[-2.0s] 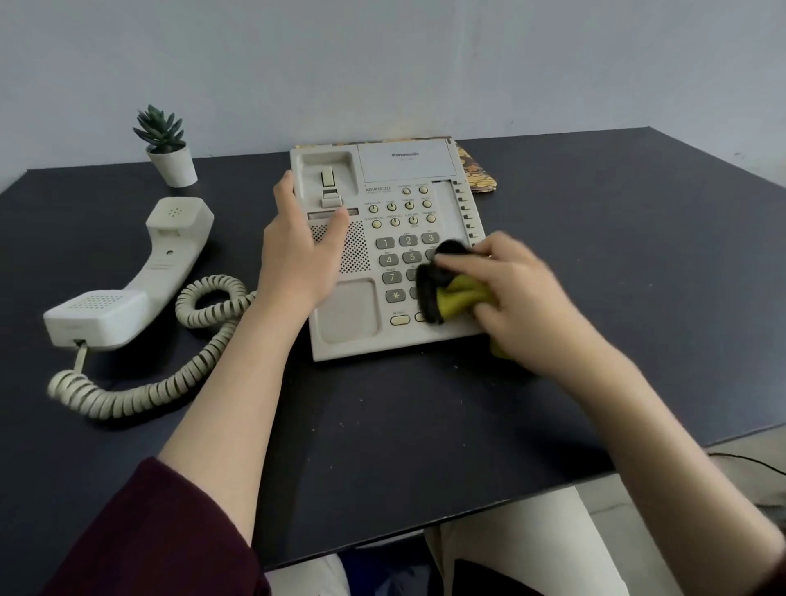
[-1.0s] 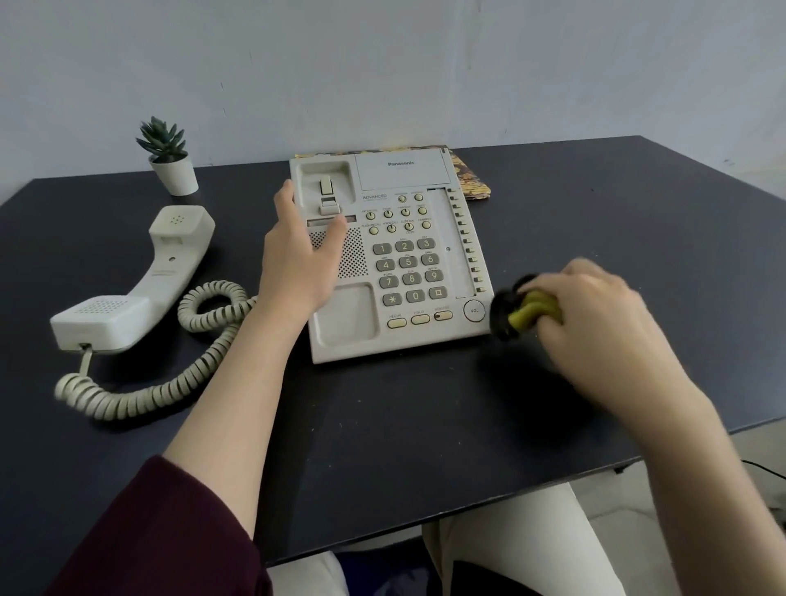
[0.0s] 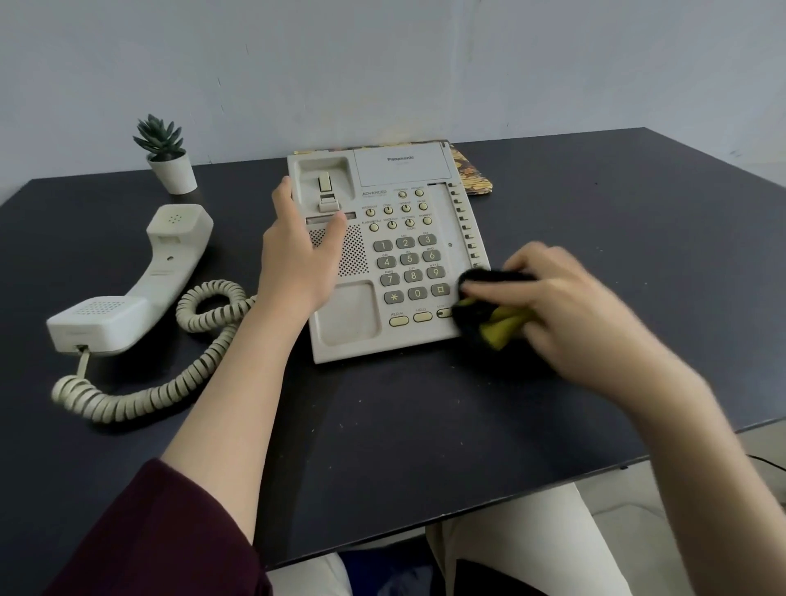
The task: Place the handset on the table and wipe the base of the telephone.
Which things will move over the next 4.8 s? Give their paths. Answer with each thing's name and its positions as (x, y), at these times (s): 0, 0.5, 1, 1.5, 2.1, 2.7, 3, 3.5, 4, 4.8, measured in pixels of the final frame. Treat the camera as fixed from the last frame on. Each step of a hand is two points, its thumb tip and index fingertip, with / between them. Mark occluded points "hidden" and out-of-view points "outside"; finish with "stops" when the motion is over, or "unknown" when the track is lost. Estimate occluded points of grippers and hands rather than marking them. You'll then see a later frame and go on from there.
yellow and black cleaning cloth: (495, 317) (522, 313) (483, 315) (445, 316) (394, 324) (403, 325) (458, 359) (459, 272) (476, 318) (354, 353)
left hand: (338, 210)/(290, 175) (339, 211)/(290, 175) (337, 209)/(289, 175) (337, 211)/(291, 176) (337, 210)/(291, 176) (336, 211)/(291, 177) (337, 212)/(293, 176) (337, 211)/(292, 175) (336, 211)/(292, 177) (302, 206)/(295, 181)
right hand: (527, 308)/(460, 275) (547, 296)/(493, 271) (507, 309)/(464, 281) (473, 309)/(440, 275) (418, 316)/(388, 286) (433, 315)/(379, 262) (487, 336)/(414, 296) (486, 271)/(452, 223) (506, 302)/(480, 290) (355, 314)/(298, 316)

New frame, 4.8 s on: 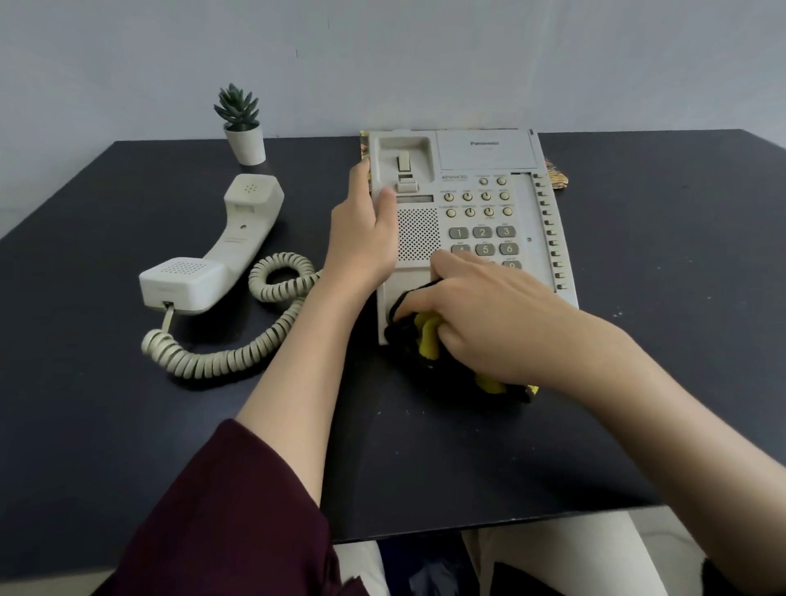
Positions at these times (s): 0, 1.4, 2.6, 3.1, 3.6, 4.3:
yellow and black cleaning cloth: (427, 340) (437, 353) (469, 319) (515, 333) (562, 368) (661, 257)
right hand: (434, 301)/(373, 296) (447, 327)/(447, 328) (480, 303)/(444, 246) (524, 297)/(487, 260) (566, 329)/(497, 308) (678, 224)/(641, 191)

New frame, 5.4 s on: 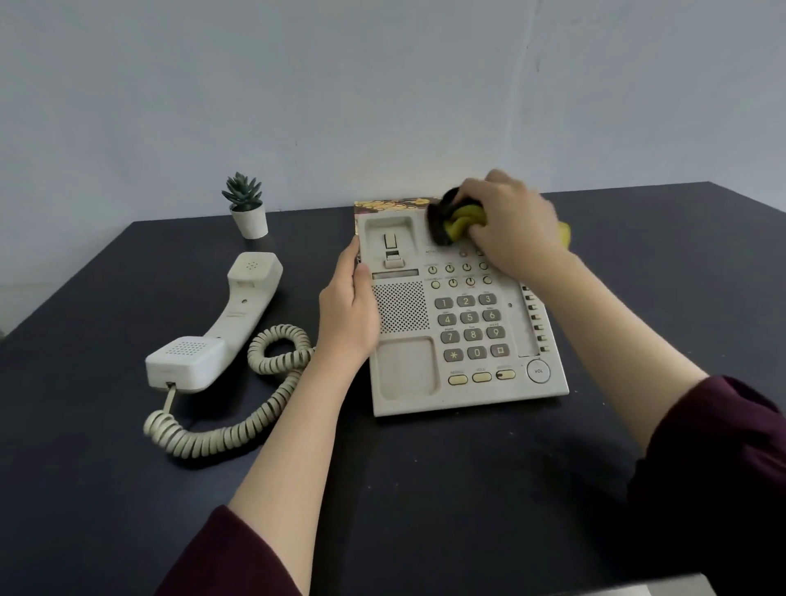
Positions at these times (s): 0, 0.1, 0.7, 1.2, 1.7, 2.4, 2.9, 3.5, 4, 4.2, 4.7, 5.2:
yellow and black cleaning cloth: (459, 219) (492, 202) (500, 208) (577, 359) (527, 374) (617, 375) (506, 398) (450, 426) (596, 402) (621, 382) (508, 414) (608, 440)
left hand: (357, 263)/(364, 234) (353, 264)/(362, 235) (362, 261)/(366, 236) (360, 261)/(364, 238) (360, 260)/(367, 238) (360, 261)/(367, 237) (360, 261)/(367, 237) (360, 263)/(365, 239) (361, 261)/(366, 239) (357, 257)/(354, 230) (378, 313)/(359, 272) (375, 314)/(369, 275)
right hand: (483, 214)/(461, 197) (522, 192)/(507, 174) (525, 211)/(490, 186) (562, 334)/(557, 328) (551, 380)/(512, 358) (642, 371)/(605, 345) (530, 396)/(470, 368) (450, 435)/(412, 417) (613, 396)/(569, 372) (620, 359)/(572, 320) (509, 385)/(465, 368) (556, 384)/(526, 387)

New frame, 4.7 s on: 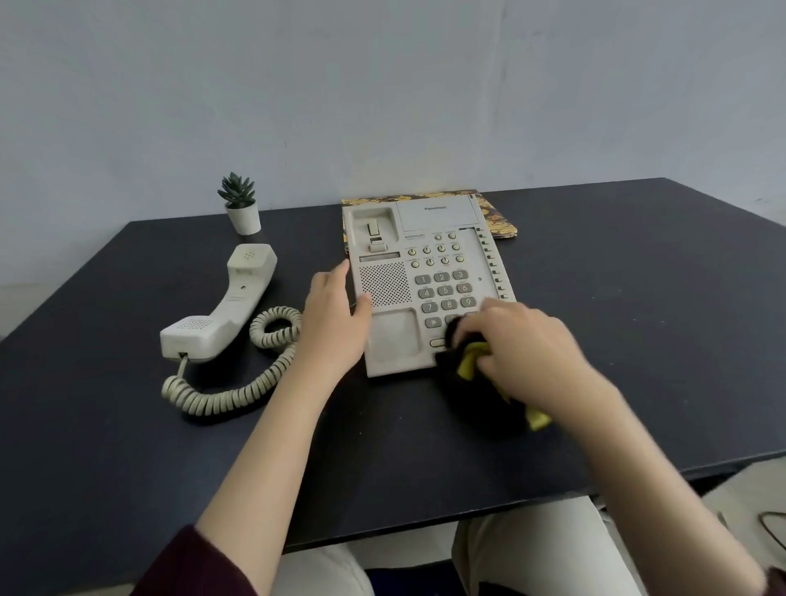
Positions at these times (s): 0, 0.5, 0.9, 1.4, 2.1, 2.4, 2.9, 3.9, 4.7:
yellow and black cleaning cloth: (476, 369) (555, 381) (490, 358) (494, 360) (419, 315) (343, 288) (436, 241) (373, 186) (334, 359)
left hand: (365, 291)/(347, 256) (362, 292)/(356, 258) (361, 289)/(355, 258) (361, 289)/(355, 257) (378, 270)/(380, 281) (375, 286)/(365, 251) (397, 222)/(436, 214) (350, 188)/(373, 159) (354, 321)/(340, 339)
right hand: (477, 344)/(440, 333) (514, 339)/(490, 343) (447, 323)/(429, 327) (454, 318)/(447, 325) (393, 267)/(394, 264) (392, 234)/(364, 216) (480, 233)/(484, 214) (482, 236)/(472, 225) (482, 237)/(472, 232)

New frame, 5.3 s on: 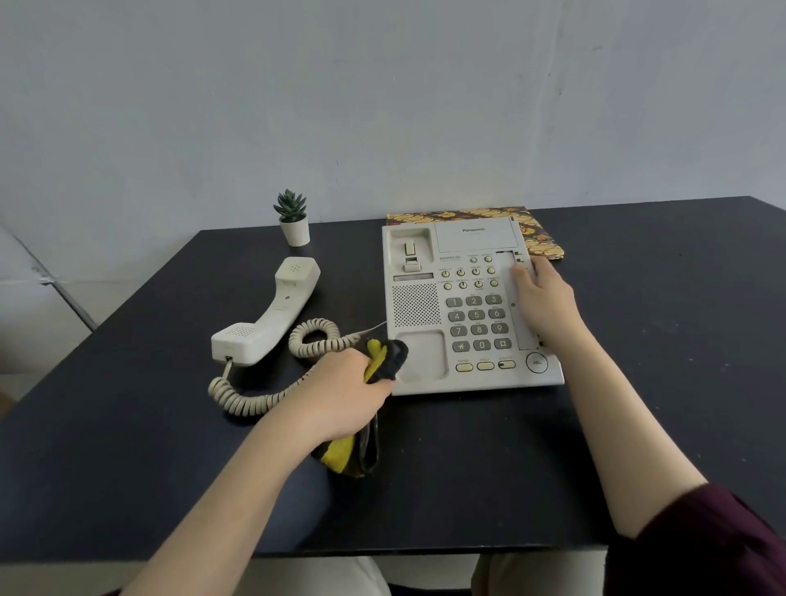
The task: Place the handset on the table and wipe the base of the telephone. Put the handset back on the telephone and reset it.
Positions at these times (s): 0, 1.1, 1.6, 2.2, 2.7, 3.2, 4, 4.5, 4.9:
yellow and black cleaning cloth: (364, 406) (71, 452) (92, 435) (78, 432) stops
white telephone handset with coiled cord: (275, 316) (275, 316) (275, 316) (271, 310) (279, 301) (331, 279) (419, 298) stops
left hand: (393, 374)/(369, 394) (6, 461)/(59, 407) (61, 381)/(79, 350) (221, 314)/(236, 306) (247, 306)/(240, 294) (304, 282)/(304, 265) (412, 308)/(405, 276) (407, 309)/(402, 276) (406, 309)/(399, 284)
right hand: (521, 264)/(512, 266) (51, 411)/(69, 357) (90, 353)/(86, 327) (256, 308)/(283, 302) (263, 302)/(280, 294) (331, 253)/(320, 258) (410, 262)/(408, 276) (404, 264)/(432, 252) (425, 258)/(430, 251)

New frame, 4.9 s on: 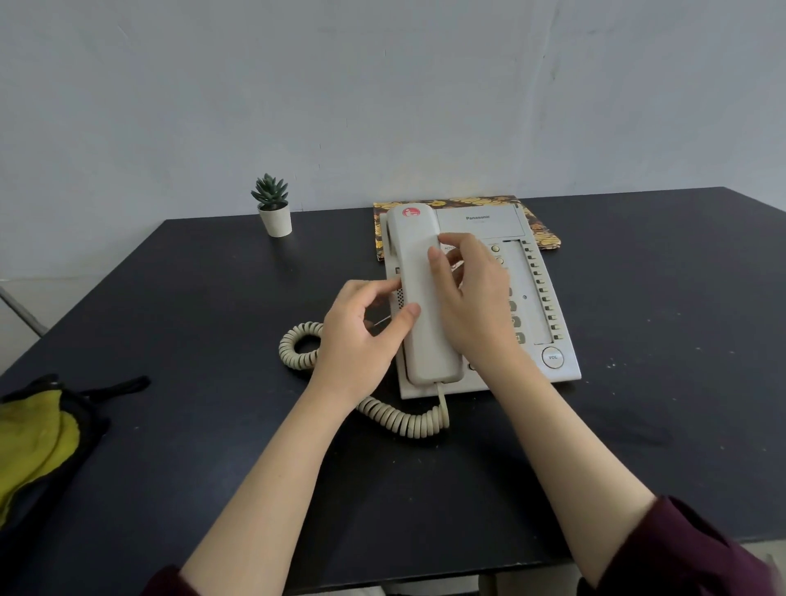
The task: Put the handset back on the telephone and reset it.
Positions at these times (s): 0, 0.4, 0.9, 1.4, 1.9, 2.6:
white telephone base with keypad: (479, 295) (472, 296) (487, 295) (616, 267) (680, 216) (670, 201)
white telephone handset with coiled cord: (422, 295) (425, 295) (440, 292) (576, 256) (646, 203) (644, 195)
left hand: (415, 303)/(406, 276) (426, 291)/(379, 259) (447, 290)/(418, 269) (601, 245)/(541, 233) (687, 183)/(630, 185) (661, 186)/(605, 188)
right hand: (435, 246)/(437, 240) (515, 262)/(542, 247) (536, 261)/(525, 271) (677, 236)/(655, 252) (732, 190)/(718, 207) (712, 171)/(717, 188)

